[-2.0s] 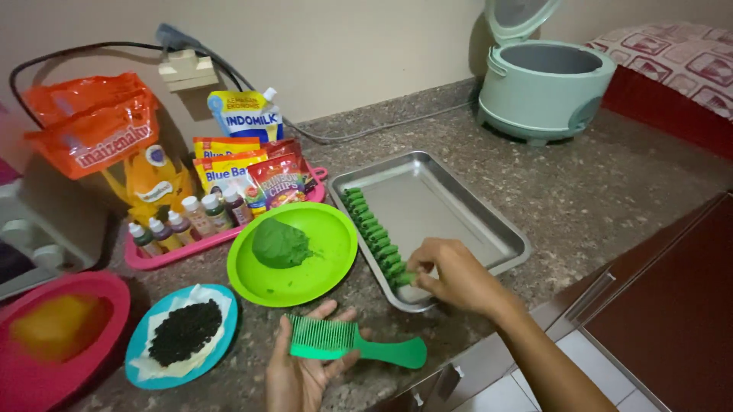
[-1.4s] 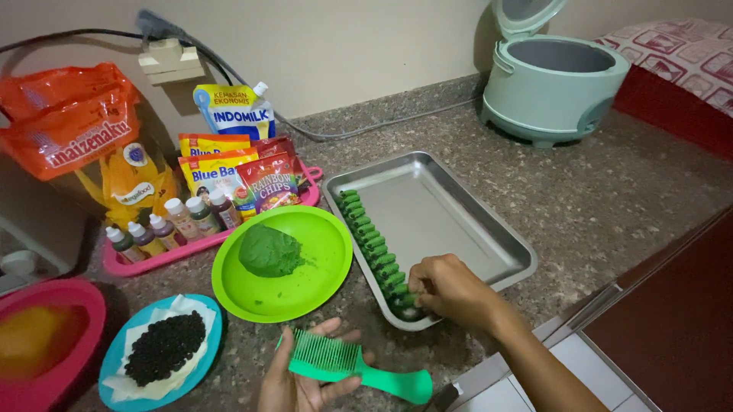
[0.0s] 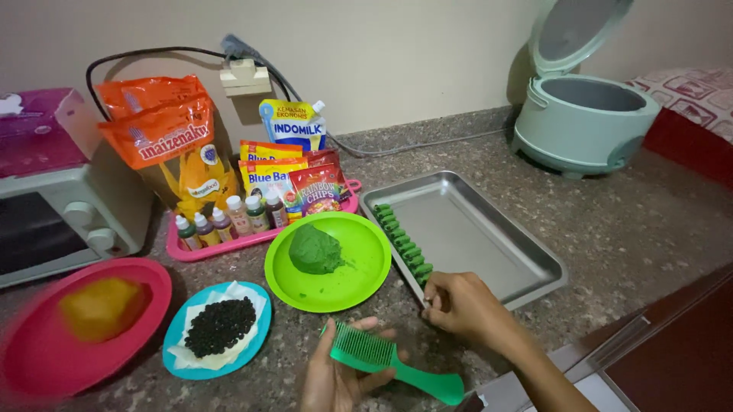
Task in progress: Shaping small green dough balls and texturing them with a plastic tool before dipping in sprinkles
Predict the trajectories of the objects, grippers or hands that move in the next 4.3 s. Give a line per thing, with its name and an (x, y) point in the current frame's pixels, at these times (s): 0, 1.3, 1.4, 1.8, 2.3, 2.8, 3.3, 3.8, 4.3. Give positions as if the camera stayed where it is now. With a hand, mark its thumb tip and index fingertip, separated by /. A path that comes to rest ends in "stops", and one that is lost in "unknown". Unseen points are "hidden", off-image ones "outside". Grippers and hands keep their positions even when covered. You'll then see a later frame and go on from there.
green plastic comb: (395, 363) (322, 339) (312, 339) (295, 340) (303, 319) (293, 318) stops
left hand: (330, 318)/(376, 321) (245, 310)/(297, 300) (233, 313)/(287, 302) (210, 318)/(269, 303) (224, 285)/(279, 280) (219, 288)/(270, 282) (218, 290)/(270, 285) (218, 294)/(266, 287) (217, 296)/(265, 287)
right hand: (433, 312)/(431, 304) (336, 273)/(347, 247) (326, 273)/(349, 247) (320, 272)/(350, 264) (322, 274)/(344, 263) (324, 273)/(333, 256) (334, 268)/(339, 260) (340, 267)/(346, 266) (349, 264)/(346, 265)

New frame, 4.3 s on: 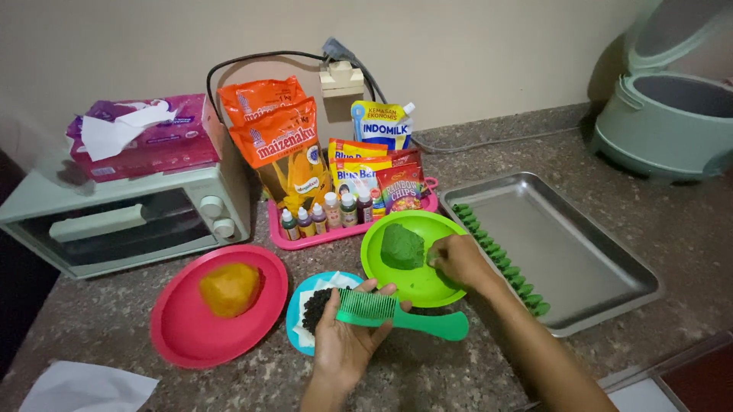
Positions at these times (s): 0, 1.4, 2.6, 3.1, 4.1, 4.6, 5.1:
green plastic comb: (400, 316) (380, 283) (342, 277) (343, 277) (348, 279) stops
small green dough piece: hidden (345, 324) (314, 321) (316, 323) (321, 321) (327, 323) (322, 328)
left hand: (335, 288)/(375, 283) (319, 283)/(350, 264) (280, 286)/(306, 263) (281, 288)/(309, 264) (290, 287)/(318, 265) stops
right hand: (433, 261)/(430, 262) (348, 323)/(333, 321) (401, 229)/(405, 221) (399, 226)/(401, 231) (417, 235)/(414, 238) (360, 277)/(357, 271) (325, 318)/(312, 320)

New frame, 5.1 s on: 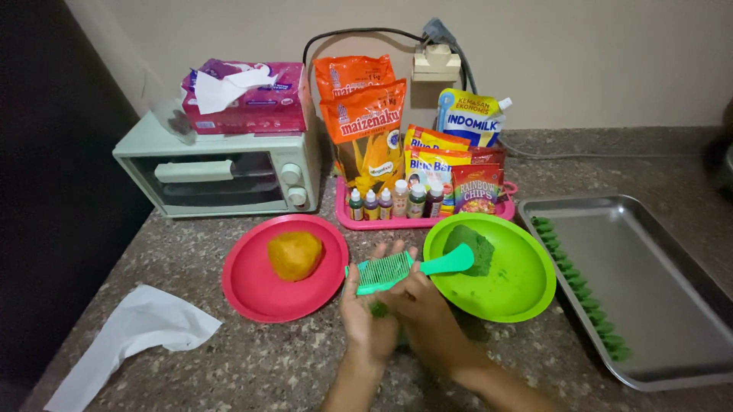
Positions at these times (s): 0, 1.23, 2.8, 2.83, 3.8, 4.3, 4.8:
left hand: (353, 266)/(384, 247) (353, 262)/(386, 245) (360, 288)/(352, 255) (364, 279)/(364, 248) (348, 275)/(345, 247) (340, 283)/(328, 238) (335, 263)/(365, 237)
right hand: (385, 301)/(372, 300) (383, 307)/(375, 304) (345, 311)/(318, 262) (342, 313)/(311, 265) (315, 282)/(302, 235) (340, 280)/(322, 232) (338, 248)/(328, 212)

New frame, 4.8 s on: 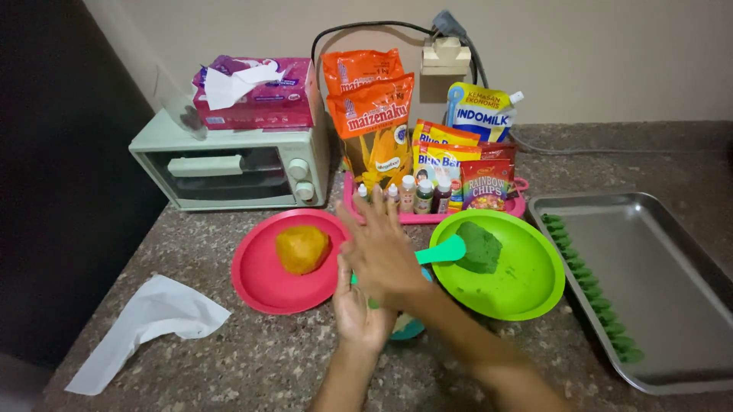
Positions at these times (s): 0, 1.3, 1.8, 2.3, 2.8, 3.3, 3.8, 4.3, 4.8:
green plastic comb: (417, 256) (402, 257) (427, 266) (430, 272) (440, 279) (410, 275) (411, 274) (440, 279) (428, 277)
small green dough piece: (373, 302) hidden hidden hidden hidden (379, 266) (381, 277) (384, 274) (387, 272)
left hand: (340, 258)/(370, 232) (334, 256)/(369, 226) (354, 255)/(395, 230) (357, 255)/(396, 229) (366, 257)/(400, 234) (356, 256)/(392, 243) (357, 256)/(393, 235) (368, 258)/(411, 243) (367, 257)/(401, 236)
right hand: (342, 244)/(333, 207) (328, 277)/(324, 230) (349, 215)/(349, 179) (357, 223)/(357, 192) (363, 203)/(365, 179) (371, 277)/(376, 254) (374, 282)/(378, 267) (363, 220)/(364, 216) (393, 282)/(392, 260)

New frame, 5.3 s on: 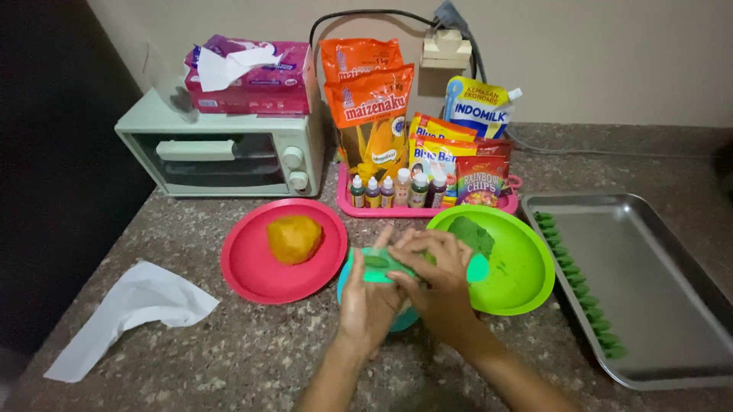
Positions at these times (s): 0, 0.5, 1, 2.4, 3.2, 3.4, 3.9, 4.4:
green plastic comb: (415, 268) (362, 244) (363, 245) (365, 250) (381, 265) (384, 265) (346, 245) (354, 246)
small green dough piece: (377, 262) (320, 254) (322, 254) (326, 257) (357, 264) (357, 263) (309, 257) (315, 257)
left hand: (352, 247)/(385, 228) (297, 248)/(323, 218) (298, 248)/(326, 218) (303, 248)/(331, 218) (335, 253)/(365, 227) (336, 252)/(370, 241) (286, 254)/(308, 225) (291, 253)/(316, 225)
right hand: (388, 273)/(391, 256) (402, 297)/(397, 293) (400, 296)/(398, 295) (375, 289)/(380, 296) (350, 266)/(345, 257) (348, 264)/(345, 257) (405, 271)/(397, 267) (409, 275)/(405, 276)

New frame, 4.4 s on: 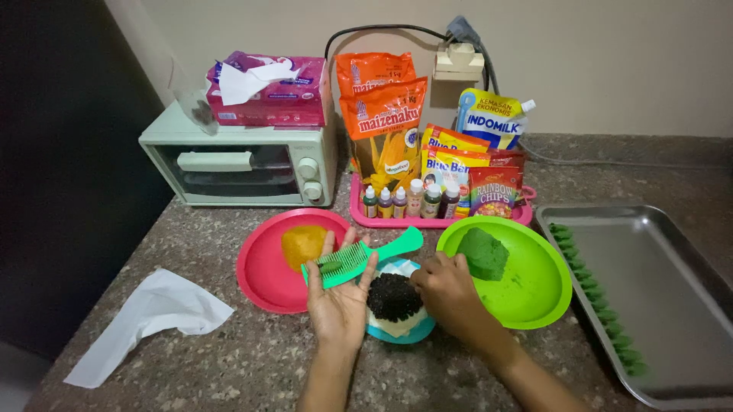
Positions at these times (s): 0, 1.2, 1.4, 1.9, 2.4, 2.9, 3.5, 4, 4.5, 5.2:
green plastic comb: (369, 256) (449, 283) (410, 289) (420, 289) (440, 294) (479, 303) (533, 312) stops
small green dough piece: (331, 267) (379, 278) (388, 281) (393, 282) (408, 286) (440, 291) (603, 285) (665, 367) (647, 381) (640, 380)
left hand: (307, 262)/(332, 234) (365, 271)/(394, 248) (365, 271)/(395, 249) (369, 270)/(400, 250) (382, 273)/(417, 253) (413, 273)/(448, 255) (462, 280)/(500, 265) (475, 279)/(511, 267) stops
right hand: (423, 286)/(418, 287) (379, 288)/(379, 289) (379, 290)/(379, 275) (384, 288)/(381, 277) (397, 292)/(398, 279) (445, 297)/(442, 280) (589, 290)/(579, 280) (675, 374)/(662, 364) (658, 390)/(664, 386) (657, 381)/(653, 386)

